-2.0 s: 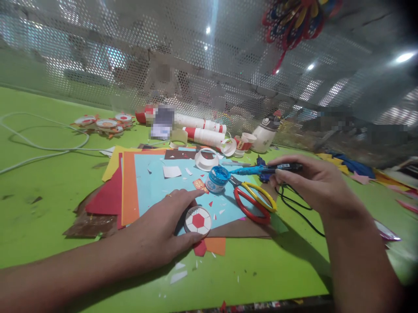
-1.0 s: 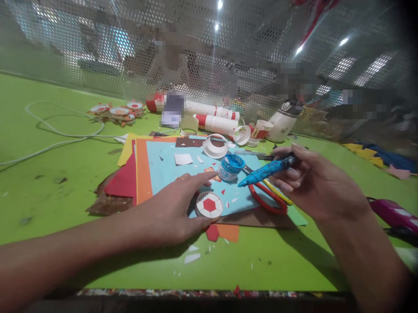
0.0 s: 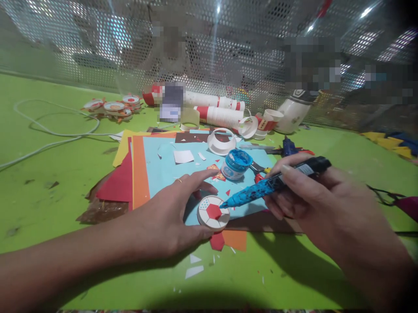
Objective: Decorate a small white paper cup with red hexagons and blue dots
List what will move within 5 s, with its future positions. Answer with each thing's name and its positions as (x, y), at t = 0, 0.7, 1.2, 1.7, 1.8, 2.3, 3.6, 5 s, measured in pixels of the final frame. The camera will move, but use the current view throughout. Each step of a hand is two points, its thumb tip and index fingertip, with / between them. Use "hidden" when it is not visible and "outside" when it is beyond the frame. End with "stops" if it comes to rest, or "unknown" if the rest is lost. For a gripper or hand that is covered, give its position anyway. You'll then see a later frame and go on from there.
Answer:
black marker with blue paint-covered tip: (274, 183) (255, 191) (250, 193) (250, 193) (250, 193) (249, 195) (253, 197) (262, 195)
right hand: (279, 170)/(278, 175) (249, 189)/(249, 192) (246, 192)/(245, 190) (244, 192)/(243, 189) (244, 192)/(242, 189) (243, 195)/(243, 194) (245, 197)/(245, 193) (255, 189)/(256, 193)

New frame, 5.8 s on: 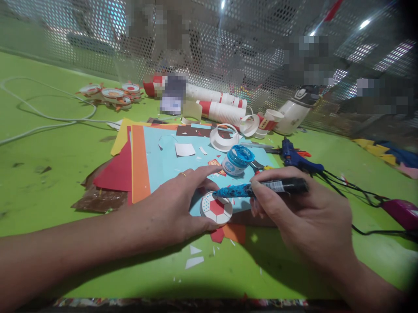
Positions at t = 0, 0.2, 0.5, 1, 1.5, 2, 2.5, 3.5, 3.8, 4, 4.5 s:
black marker with blue paint-covered tip: (260, 189) (260, 189) (259, 189) (258, 190) (269, 188) (263, 190) (260, 190) (260, 190) (263, 190) (282, 188) (271, 192)
right hand: (251, 187)/(252, 185) (251, 187)/(252, 185) (250, 187)/(250, 185) (250, 188)/(250, 187) (264, 183)/(264, 185) (254, 187)/(256, 187) (252, 187)/(253, 186) (250, 188)/(253, 187) (256, 187)/(258, 187) (268, 182)/(273, 183) (263, 186)/(262, 189)

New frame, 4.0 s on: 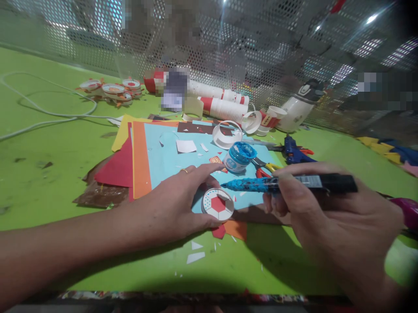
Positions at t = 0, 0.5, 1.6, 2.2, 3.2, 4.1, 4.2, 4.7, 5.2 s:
black marker with blue paint-covered tip: (285, 184) (273, 189) (260, 189) (265, 187) (259, 187) (270, 185) (268, 185) (264, 185) (262, 185)
right hand: (271, 178)/(276, 179) (265, 183)/(265, 185) (252, 188)/(252, 185) (258, 182)/(258, 183) (253, 184)/(254, 184) (263, 175)/(264, 184) (262, 176)/(262, 183) (257, 180)/(259, 184) (256, 181)/(257, 183)

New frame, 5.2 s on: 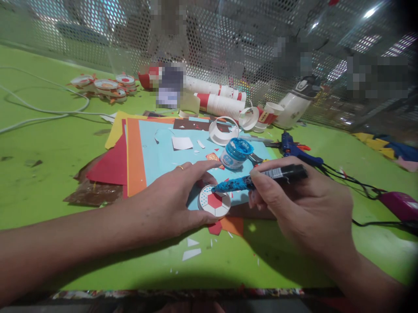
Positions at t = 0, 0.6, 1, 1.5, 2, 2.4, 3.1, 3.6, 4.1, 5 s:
black marker with blue paint-covered tip: (258, 180) (257, 179) (282, 173) (268, 180) (258, 182) (256, 182) (268, 177) (261, 180) (258, 180) (308, 168)
right hand: (251, 176)/(253, 179) (251, 173)/(253, 181) (277, 162)/(278, 173) (260, 170)/(260, 179) (252, 177)/(252, 182) (249, 176)/(251, 181) (261, 169)/(260, 175) (256, 172)/(256, 180) (251, 176)/(253, 184) (314, 158)/(303, 155)

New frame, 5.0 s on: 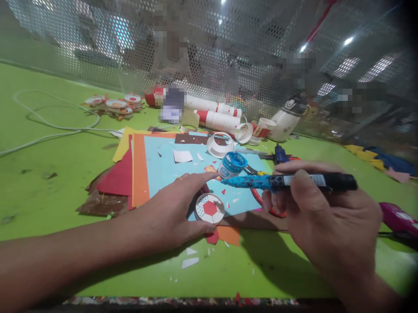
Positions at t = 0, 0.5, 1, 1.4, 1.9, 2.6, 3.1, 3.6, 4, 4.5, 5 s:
black marker with blue paint-covered tip: (286, 182) (295, 154) (276, 138) (254, 148) (265, 147) (269, 150) (288, 153) (270, 150) (298, 144) (291, 170) (252, 183)
right hand: (289, 174)/(282, 171) (311, 148)/(304, 146) (277, 129)/(277, 141) (250, 147)/(249, 151) (265, 146)/(262, 147) (270, 153)/(266, 148) (290, 158)/(285, 152) (273, 139)/(277, 152) (301, 131)/(305, 143) (305, 148)/(291, 154) (255, 181)/(246, 177)

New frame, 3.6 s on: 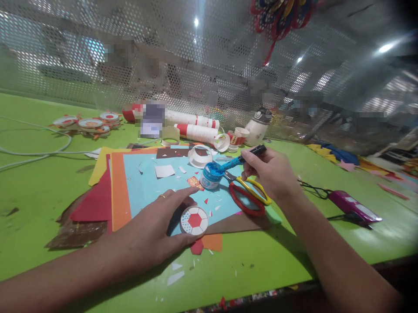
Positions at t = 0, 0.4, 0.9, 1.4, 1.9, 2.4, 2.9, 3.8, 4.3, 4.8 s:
black marker with blue paint-covered tip: (242, 159) (262, 152) (253, 177) (226, 191) (221, 194) (218, 195) stops
right hand: (242, 150)/(247, 160) (261, 142)/(267, 151) (259, 159)/(252, 164) (227, 189)/(222, 187) (220, 193)/(217, 193) (216, 195)/(214, 194) (215, 196)/(212, 194) (210, 196)/(212, 197) (215, 192)/(218, 198) (212, 195)/(217, 199)

